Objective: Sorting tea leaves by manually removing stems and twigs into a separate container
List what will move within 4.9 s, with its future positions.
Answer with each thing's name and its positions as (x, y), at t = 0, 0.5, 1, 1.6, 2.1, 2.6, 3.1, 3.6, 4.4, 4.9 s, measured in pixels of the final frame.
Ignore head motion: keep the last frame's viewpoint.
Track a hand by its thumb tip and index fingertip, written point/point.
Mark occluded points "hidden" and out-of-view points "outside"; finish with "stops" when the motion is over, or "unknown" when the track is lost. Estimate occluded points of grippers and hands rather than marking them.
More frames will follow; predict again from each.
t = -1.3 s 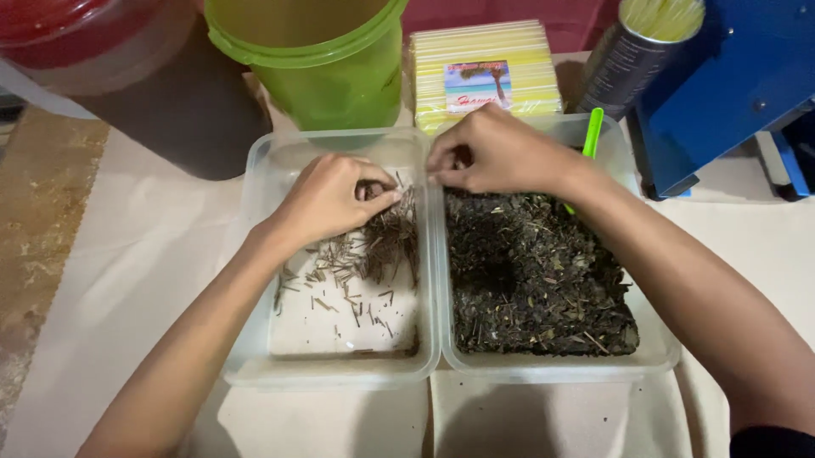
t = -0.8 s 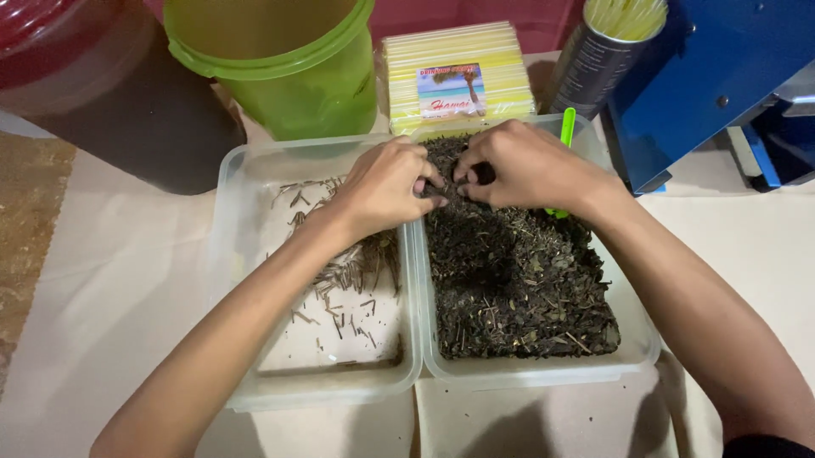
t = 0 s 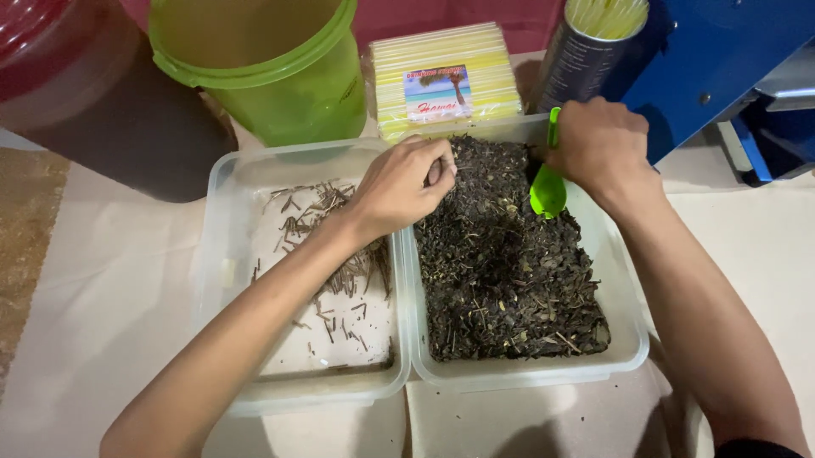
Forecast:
green plastic scoop: (551, 168) (543, 142) (562, 237) (514, 164) (524, 135) (556, 164) (527, 190) stops
left hand: (449, 170)/(446, 180) (462, 175)/(460, 184) (444, 166)/(452, 173) (436, 158)/(442, 169) (436, 159)/(444, 165) (441, 161)/(449, 166) (445, 160)/(450, 165) (447, 162)/(451, 167) (450, 168)/(453, 166) (461, 180)/(466, 175)
right hand: (548, 157)/(574, 138) (535, 137)/(544, 124) (543, 231)/(541, 196) (508, 154)/(513, 135) (533, 125)/(532, 114) (554, 143)/(563, 123) (514, 160)/(510, 136) (498, 211)/(497, 210) (503, 210)/(498, 205) (484, 176)/(472, 167)

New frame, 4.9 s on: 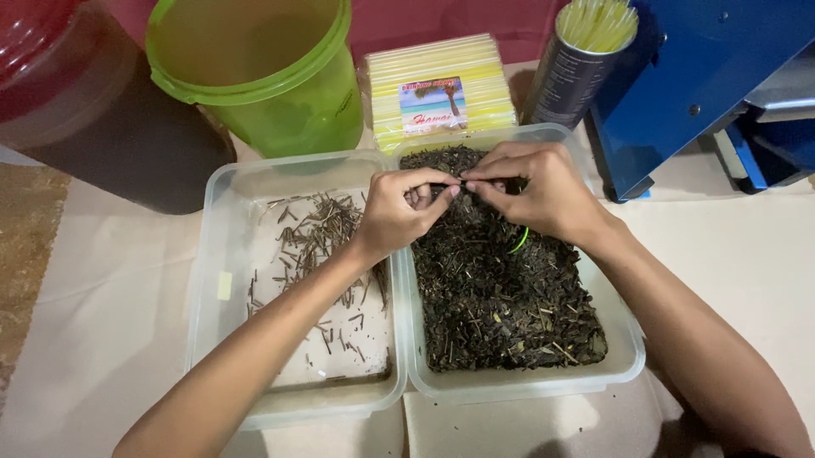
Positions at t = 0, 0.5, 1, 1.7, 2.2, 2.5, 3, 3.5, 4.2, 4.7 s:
green plastic scoop: (520, 201) (520, 201) (520, 201) (519, 197) (534, 176) (547, 146) (545, 155) (546, 183) (530, 204) (461, 156)
thin tea twig: (461, 182) (462, 182) (464, 185) (458, 176) (459, 178) (460, 179) (459, 182) (457, 181) (452, 167) hidden
left hand: (451, 189)/(456, 184) (456, 192)/(463, 187) (457, 189)/(464, 183) (449, 185)/(455, 183) (449, 186)/(455, 182) (450, 187)/(456, 185) (453, 187)/(458, 183) (452, 188)/(457, 185) (445, 178)/(452, 175) (422, 159)/(426, 157)
right hand: (473, 186)/(461, 177) (474, 188)/(461, 184) (475, 195)/(463, 187) (508, 168)/(514, 139) (514, 154)/(499, 141) (544, 130)/(527, 110) (553, 147)/(539, 133) (555, 182)/(562, 180) (512, 211)/(505, 220) (499, 165)/(507, 161)

